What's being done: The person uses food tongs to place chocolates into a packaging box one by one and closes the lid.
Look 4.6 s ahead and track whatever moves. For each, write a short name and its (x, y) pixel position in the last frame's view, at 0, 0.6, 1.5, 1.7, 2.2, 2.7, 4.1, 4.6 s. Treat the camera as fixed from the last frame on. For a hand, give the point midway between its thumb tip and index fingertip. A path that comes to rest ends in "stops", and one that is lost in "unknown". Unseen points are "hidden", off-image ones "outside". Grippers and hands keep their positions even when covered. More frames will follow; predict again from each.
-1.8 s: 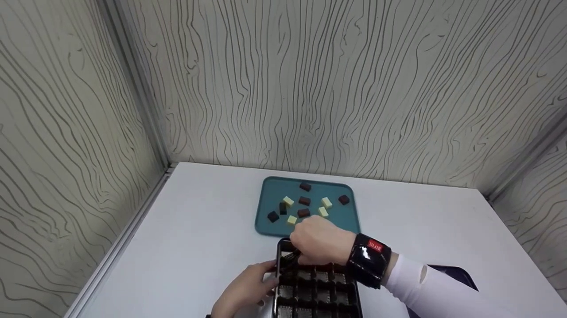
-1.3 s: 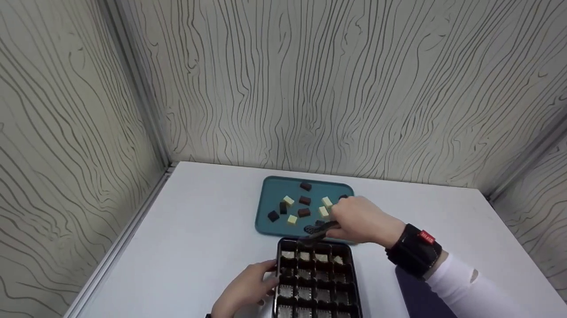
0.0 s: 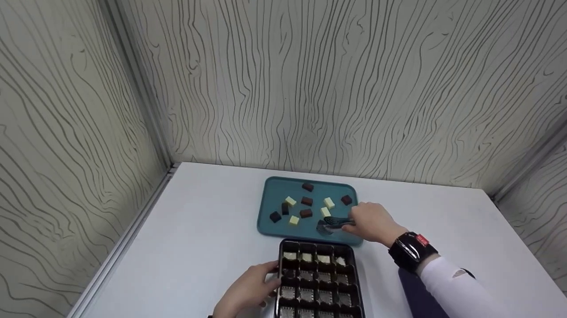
black food tongs: (336, 223) (333, 226) (341, 223) (346, 218) (343, 224) (344, 228) (350, 229) (353, 224)
dark chocolate piece: (322, 226) (320, 227) (328, 227) (328, 228) (329, 229) (331, 230) (338, 230) (339, 231)
right hand: (358, 236) (356, 237) (365, 235) (369, 233) (366, 237) (372, 237) (379, 239) (379, 241)

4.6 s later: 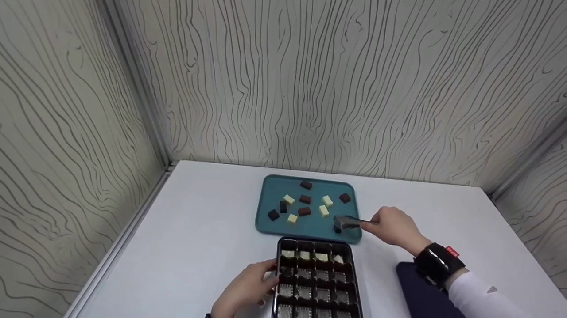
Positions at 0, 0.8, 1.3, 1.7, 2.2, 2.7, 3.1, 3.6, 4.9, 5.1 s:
black food tongs: (351, 222) (356, 226) (347, 226) (345, 229) (347, 228) (345, 228) (329, 258) (320, 260) (331, 249) (322, 258)
dark chocolate piece: (338, 229) (335, 230) (335, 230) (334, 230) (336, 230) (332, 229) (313, 263) (306, 266) (314, 254) (306, 266)
right hand: (377, 239) (377, 241) (370, 242) (366, 243) (368, 242) (369, 245) (358, 266) (348, 270) (356, 259) (350, 266)

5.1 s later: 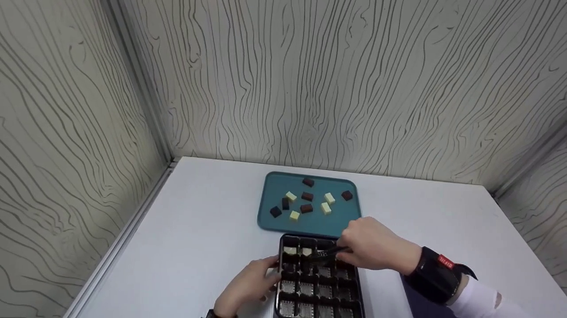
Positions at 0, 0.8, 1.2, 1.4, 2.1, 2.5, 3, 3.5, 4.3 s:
black food tongs: (324, 255) (313, 257) (313, 258) (312, 259) (313, 258) (313, 259) (322, 230) (324, 208) (315, 207)
right hand: (353, 263) (333, 255) (333, 254) (331, 255) (333, 255) (332, 257) (344, 237) (345, 222) (336, 219)

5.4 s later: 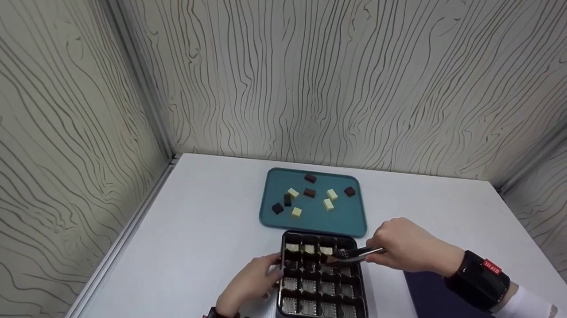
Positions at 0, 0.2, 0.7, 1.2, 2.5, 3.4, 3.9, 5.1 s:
black food tongs: (353, 255) (351, 255) (339, 254) (332, 256) (365, 192) (359, 210) (358, 217) (365, 255)
brown square chocolate piece: (349, 192) (349, 192) (349, 192) (349, 192) (349, 192) (345, 213) (345, 221) (346, 262)
right hand: (379, 265) (376, 266) (364, 260) (351, 258) (385, 208) (378, 224) (381, 229) (387, 266)

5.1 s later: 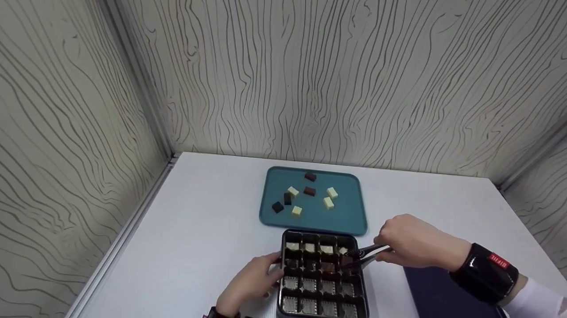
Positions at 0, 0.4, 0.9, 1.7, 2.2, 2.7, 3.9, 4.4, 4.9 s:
black food tongs: (365, 254) (366, 248) (357, 214) (337, 204) (336, 206) (335, 225) (298, 271) (290, 273) (298, 268)
white chocolate piece: (329, 202) (329, 202) (329, 202) (327, 203) (325, 204) (313, 224) (290, 277) (291, 279) (291, 281)
right hand: (387, 265) (387, 258) (375, 230) (357, 217) (358, 220) (360, 242) (323, 274) (308, 274) (324, 269)

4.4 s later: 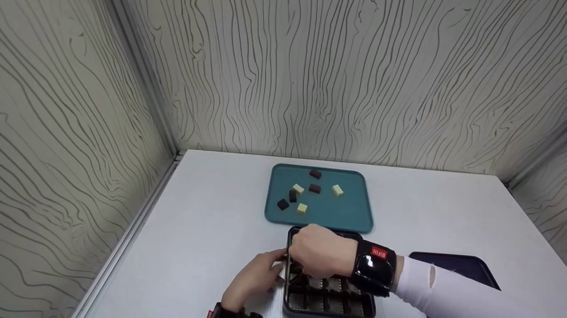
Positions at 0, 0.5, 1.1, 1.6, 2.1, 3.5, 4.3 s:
black food tongs: (297, 270) (305, 265) (347, 221) (322, 210) (316, 207) (339, 269) (319, 273)
white chocolate piece: (302, 208) (302, 208) (302, 208) (302, 208) (303, 206) (320, 274) (314, 278)
right hand: (314, 271) (331, 267) (370, 236) (346, 225) (337, 218) (367, 281) (342, 277)

